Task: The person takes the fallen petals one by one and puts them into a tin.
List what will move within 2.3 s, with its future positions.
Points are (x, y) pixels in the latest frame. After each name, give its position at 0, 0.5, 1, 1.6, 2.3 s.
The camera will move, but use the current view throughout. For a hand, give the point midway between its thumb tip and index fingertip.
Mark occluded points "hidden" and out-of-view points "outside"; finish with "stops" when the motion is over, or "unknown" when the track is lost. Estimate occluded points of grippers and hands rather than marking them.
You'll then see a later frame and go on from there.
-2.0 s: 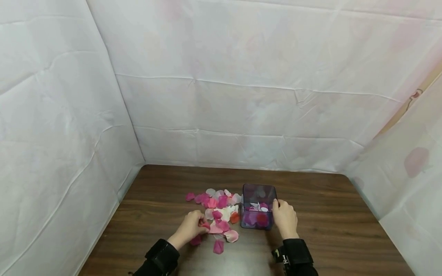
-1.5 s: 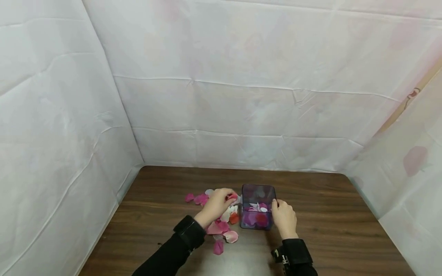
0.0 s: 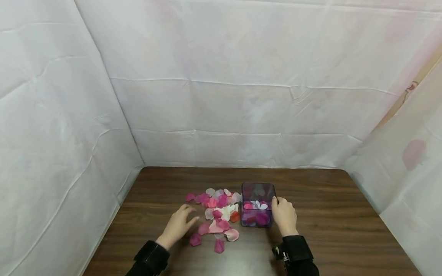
dark magenta petal: (195, 240) (195, 240) (198, 237) (215, 195) hidden
left hand: (197, 216) (192, 243) (198, 241) (216, 202) (262, 201)

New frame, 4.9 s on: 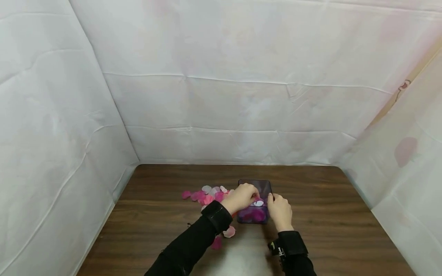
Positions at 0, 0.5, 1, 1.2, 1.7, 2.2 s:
light pink petal: hidden hidden (215, 225) (213, 225) (213, 213) (214, 211)

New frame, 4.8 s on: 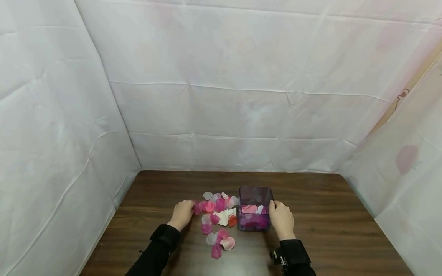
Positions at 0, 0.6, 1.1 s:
magenta petal: (193, 206) (238, 194) (264, 205)
left hand: (193, 210) (238, 195) (268, 209)

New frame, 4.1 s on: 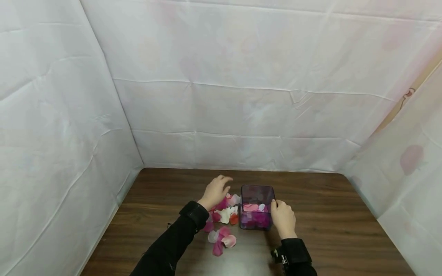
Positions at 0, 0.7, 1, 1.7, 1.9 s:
pale pink petal: hidden (218, 202) (216, 199) (224, 195) (239, 190)

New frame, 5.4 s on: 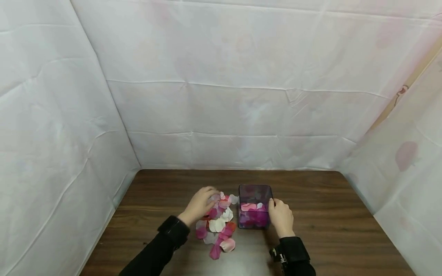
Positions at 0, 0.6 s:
left hand: (218, 200) (203, 224)

